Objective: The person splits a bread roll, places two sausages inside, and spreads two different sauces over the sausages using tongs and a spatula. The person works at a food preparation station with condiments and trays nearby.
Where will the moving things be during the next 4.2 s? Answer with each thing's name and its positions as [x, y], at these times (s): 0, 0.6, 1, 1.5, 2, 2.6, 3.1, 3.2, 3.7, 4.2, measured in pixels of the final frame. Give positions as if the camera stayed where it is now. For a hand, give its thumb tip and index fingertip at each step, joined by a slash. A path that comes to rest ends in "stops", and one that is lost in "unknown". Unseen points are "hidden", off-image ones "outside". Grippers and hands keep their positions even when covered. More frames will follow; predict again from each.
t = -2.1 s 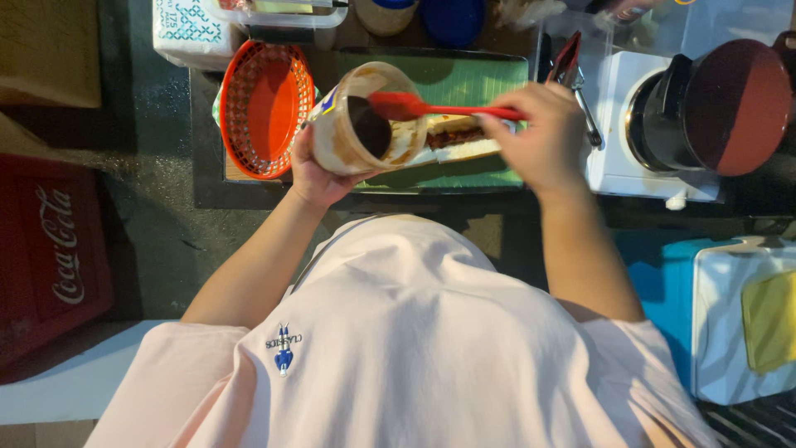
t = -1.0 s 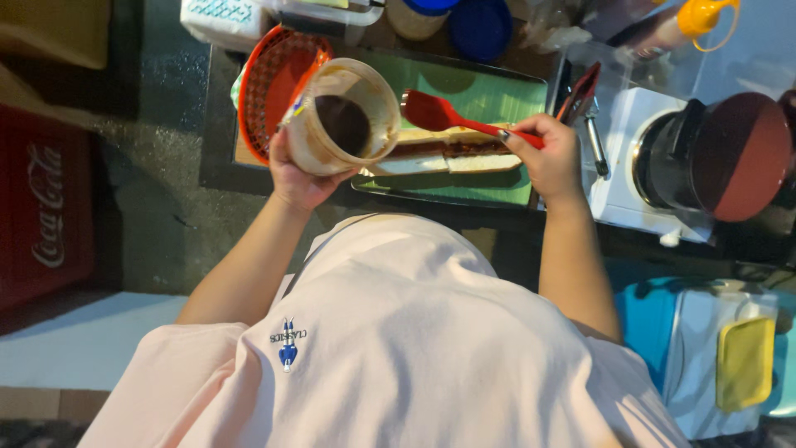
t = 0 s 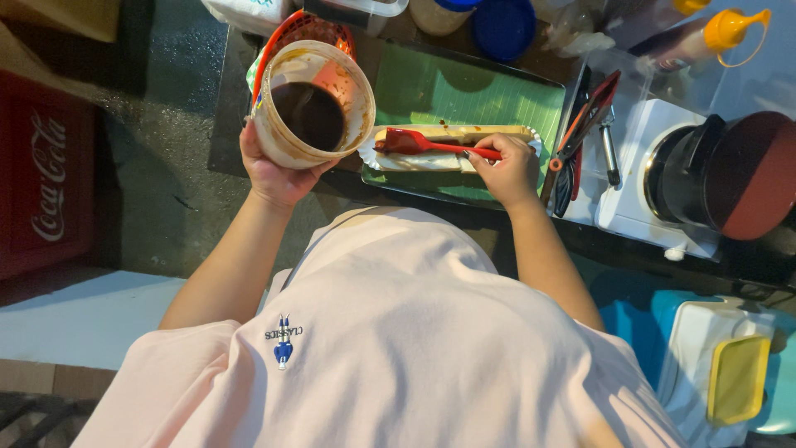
plastic jar of dark sauce: [311, 106] [317, 101] [321, 101] [320, 105] [321, 108] [326, 110] [334, 111] [339, 112] stops
red silicone spatula: [435, 147] [482, 150] [496, 154] [469, 151] [431, 150] [437, 151] [482, 156] [470, 158] [462, 159] [539, 148]
left hand: [243, 121]/[302, 92] [248, 114]/[308, 86] [253, 115]/[311, 87] [251, 121]/[311, 91] [251, 122]/[311, 91] [256, 122]/[315, 91] [266, 120]/[322, 92] [271, 120]/[328, 92] [274, 120]/[328, 92] [279, 115]/[333, 83]
right hand: [470, 155]/[480, 149] [510, 163]/[520, 159] [521, 168]/[530, 165] [493, 161]/[504, 157] [462, 158]/[474, 153] [471, 161]/[483, 157] [504, 170]/[513, 168] [495, 172]/[506, 170] [484, 176]/[497, 175] [554, 186]/[559, 182]

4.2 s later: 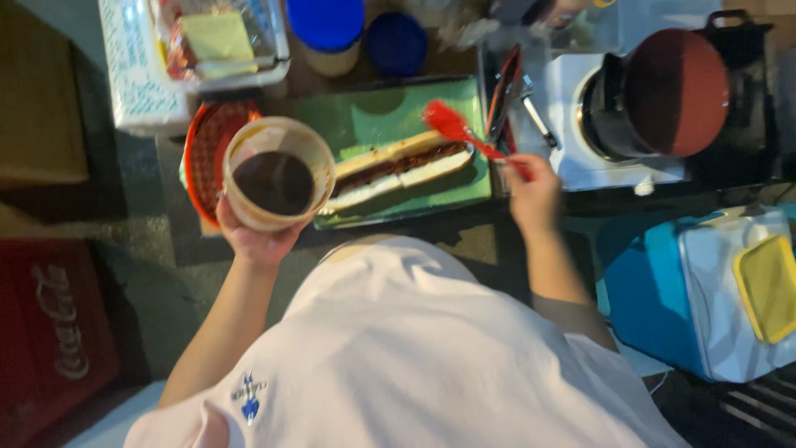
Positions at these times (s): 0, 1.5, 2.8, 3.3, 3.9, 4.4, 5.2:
plastic jar of dark sauce: [277, 173] [358, 139] [407, 114] [417, 51] [399, 59] [427, 55] hidden
red silicone spatula: [474, 139] hidden hidden [522, 150] stops
blue lid of the dark sauce jar: [396, 45] [404, 32] [412, 61] [424, 0] [402, 21] [410, 15] [410, 15]
plastic jar of creamy slaw: [330, 50] [330, 50] [330, 50] [330, 50] [330, 50] [330, 50] [360, 118]
blue lid of the slaw jar: [326, 17] [326, 17] [326, 17] [326, 17] [326, 17] [326, 17] [371, 66]
left hand: [218, 197]/[263, 151] [303, 164]/[345, 128] [370, 108]/[410, 86] [387, 50]/[396, 49] [351, 108]/[335, 93] [337, 129]/[327, 112] [335, 132]/[354, 93]
right hand: [507, 168]/[510, 162] [416, 19]/[423, 5] [403, 111]/[389, 20] [414, 63]/outside [379, 31]/outside [324, 50]/outside [373, 127]/[365, 17]

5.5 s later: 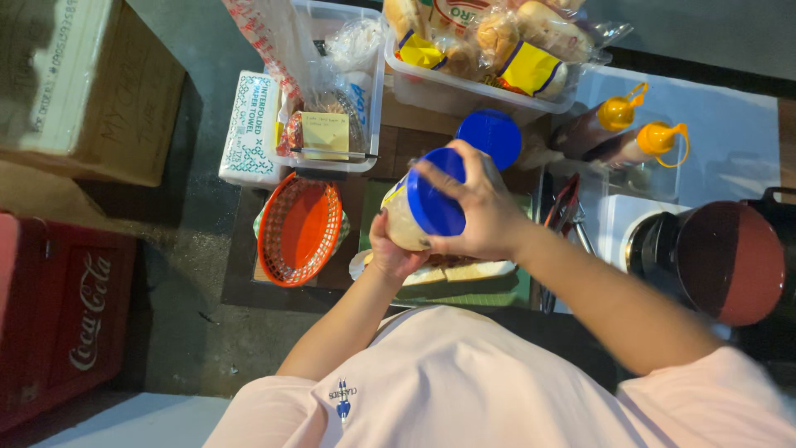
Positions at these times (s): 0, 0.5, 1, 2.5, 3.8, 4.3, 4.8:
plastic jar of creamy slaw: [410, 213] [398, 208] [394, 214] [415, 241] [322, 247] [354, 216] [367, 209]
blue lid of the slaw jar: [438, 192] [430, 180] [434, 199] [445, 234] [504, 127] stops
red-tipped metal tongs: [561, 212] [561, 212] [561, 212] [561, 212] [561, 212] [563, 208] [583, 216]
left hand: [380, 206]/[424, 185] [370, 225]/[391, 175] [365, 225]/[395, 180] [375, 220]/[435, 198] [290, 247]/[338, 211] [306, 233]/[359, 203] [319, 219]/[378, 198]
right hand: [430, 248]/[414, 167] [414, 238]/[424, 130] [458, 267]/[417, 195] [467, 287]/[401, 244] [537, 110]/[563, 102] [527, 218]/[573, 196] [556, 216]/[563, 216]

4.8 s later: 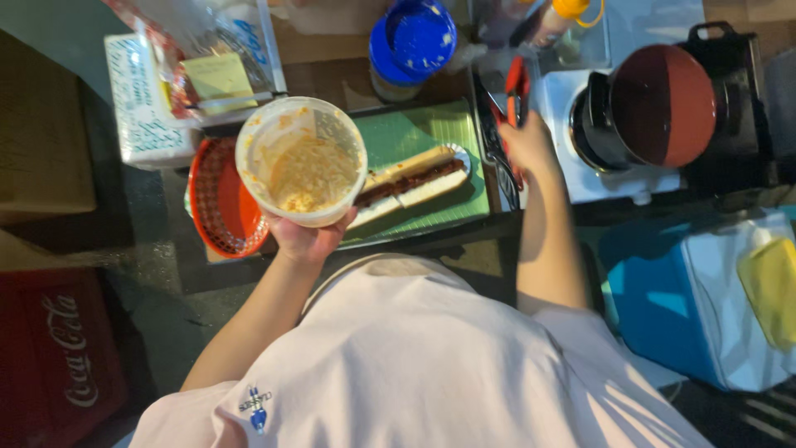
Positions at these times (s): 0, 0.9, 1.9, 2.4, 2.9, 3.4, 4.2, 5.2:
plastic jar of creamy slaw: [302, 162] [358, 183] [391, 213] [403, 208] [394, 199] [384, 185] [331, 214] [331, 214]
red-tipped metal tongs: [516, 106] [566, 71] [472, 232] [484, 239] [499, 226] [492, 218] [488, 176] [462, 178]
left hand: [253, 183]/[309, 146] [289, 207]/[330, 151] [333, 240]/[354, 183] [347, 234]/[363, 171] [343, 229]/[358, 174] [336, 217]/[363, 176] [292, 259]/[312, 204] [290, 260]/[312, 209]
right hand: [499, 120]/[507, 119] [565, 164]/[566, 117] [521, 205]/[478, 177] [517, 202]/[469, 166] [535, 193]/[495, 159] [520, 181]/[479, 154] [522, 154]/[494, 126] [492, 165]/[467, 147]

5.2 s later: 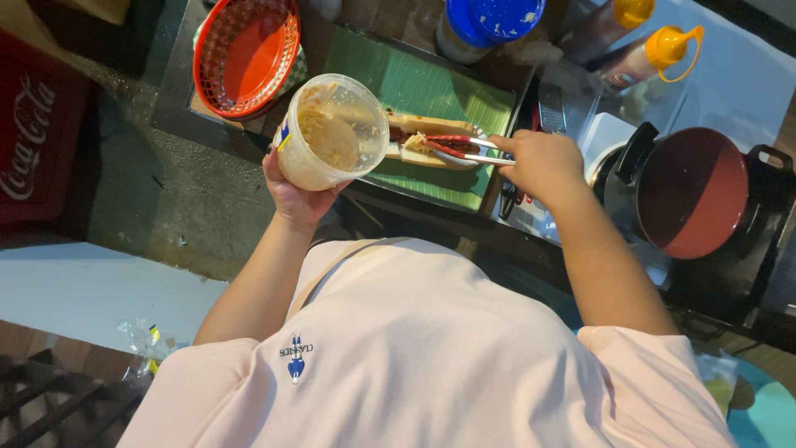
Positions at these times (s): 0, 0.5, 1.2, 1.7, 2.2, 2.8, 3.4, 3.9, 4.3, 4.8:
plastic jar of creamy slaw: [331, 131] [332, 131] [332, 132] [339, 133] [335, 136] [336, 136] [359, 144] [373, 160] [368, 147] [357, 140]
red-tipped metal tongs: [470, 149] [461, 148] [496, 155] [487, 147] [489, 151] [504, 152] [522, 142] [401, 151] [420, 147] [423, 141]
left hand: [268, 149]/[316, 117] [268, 150]/[317, 113] [269, 152]/[317, 116] [274, 152]/[321, 116] [273, 156]/[320, 120] [273, 157]/[322, 119] [293, 152]/[331, 108] [306, 159]/[350, 110] [302, 153]/[351, 113] [293, 151]/[339, 115]
right hand: [505, 171]/[492, 142] [499, 169]/[487, 139] [528, 176]/[519, 149] [523, 172]/[510, 141] [527, 173]/[512, 143] [537, 171]/[528, 146] [561, 186]/[547, 131] [433, 183]/[434, 137] [467, 182]/[456, 134] [476, 169]/[462, 128]

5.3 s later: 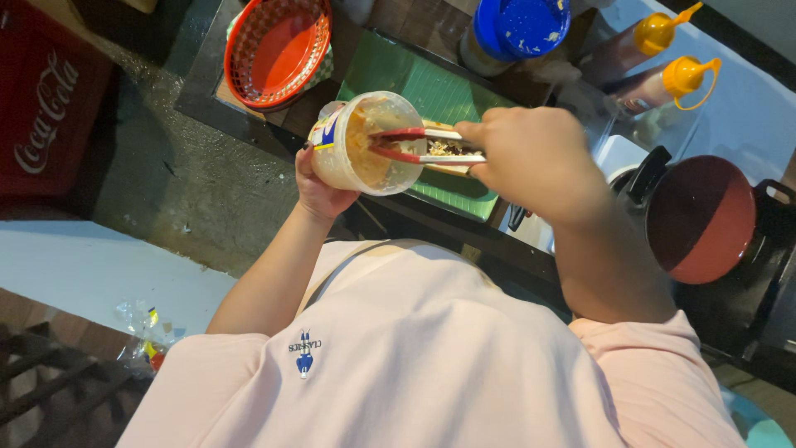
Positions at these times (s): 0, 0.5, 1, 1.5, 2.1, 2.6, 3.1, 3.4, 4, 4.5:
plastic jar of creamy slaw: [368, 143] [364, 133] [306, 123] [292, 121] [296, 117] [299, 113] [304, 111] [302, 113] stops
red-tipped metal tongs: [427, 146] [427, 132] [453, 130] [412, 151] [411, 153] [418, 157] [447, 166] [452, 168] [429, 163] [450, 161]
left hand: [306, 146]/[347, 110] [297, 141]/[349, 111] [240, 129]/[293, 100] [225, 124]/[280, 100] [229, 118]/[284, 98] [229, 112]/[287, 92] [236, 107]/[294, 90] [234, 110]/[292, 93] [231, 113]/[289, 96] [229, 115]/[287, 96]
right hand: [475, 167]/[462, 132] [478, 156]/[464, 114] [490, 165]/[487, 125] [441, 184]/[437, 147] [440, 186]/[437, 148] [447, 190]/[446, 154] [472, 199]/[474, 167] [477, 202]/[481, 169] [458, 197]/[458, 160] [475, 194]/[477, 160]

